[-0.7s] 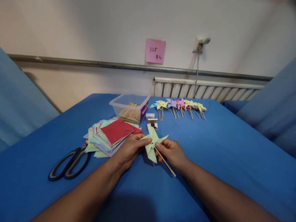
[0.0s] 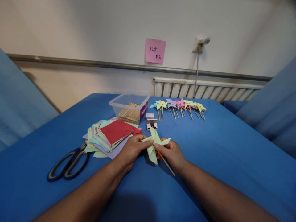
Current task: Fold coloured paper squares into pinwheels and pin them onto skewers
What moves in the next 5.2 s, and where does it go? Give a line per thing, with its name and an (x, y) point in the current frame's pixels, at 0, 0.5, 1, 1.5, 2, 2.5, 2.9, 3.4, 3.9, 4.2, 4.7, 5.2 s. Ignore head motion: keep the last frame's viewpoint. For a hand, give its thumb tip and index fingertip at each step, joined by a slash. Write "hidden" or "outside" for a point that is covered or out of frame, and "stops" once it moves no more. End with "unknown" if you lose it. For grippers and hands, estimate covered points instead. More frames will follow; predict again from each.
light green paper pinwheel on a wooden skewer: (154, 144) (154, 144) (151, 141) (151, 142) (152, 142) (148, 139) (152, 136) (151, 136) (142, 129) (142, 125) (154, 118) (166, 108)
left hand: (154, 140)/(151, 144) (154, 139)/(151, 143) (151, 137)/(148, 141) (151, 138)/(148, 141) (152, 138)/(149, 142) (148, 134)/(147, 137) (143, 130)/(148, 129) (152, 137)/(154, 137) (144, 129)/(143, 131) (145, 130)/(146, 131) (150, 134)/(152, 136) (153, 138)/(153, 140)
right hand: (154, 144)/(155, 149) (154, 144)/(155, 149) (162, 138)/(163, 138) (158, 143)/(160, 140) (154, 143)/(156, 145) (157, 144)/(160, 142) (154, 148)/(155, 152) (151, 148)/(154, 151) (148, 154)/(153, 155) (149, 151)/(153, 153) (157, 139)/(159, 143) (167, 123)/(168, 128)

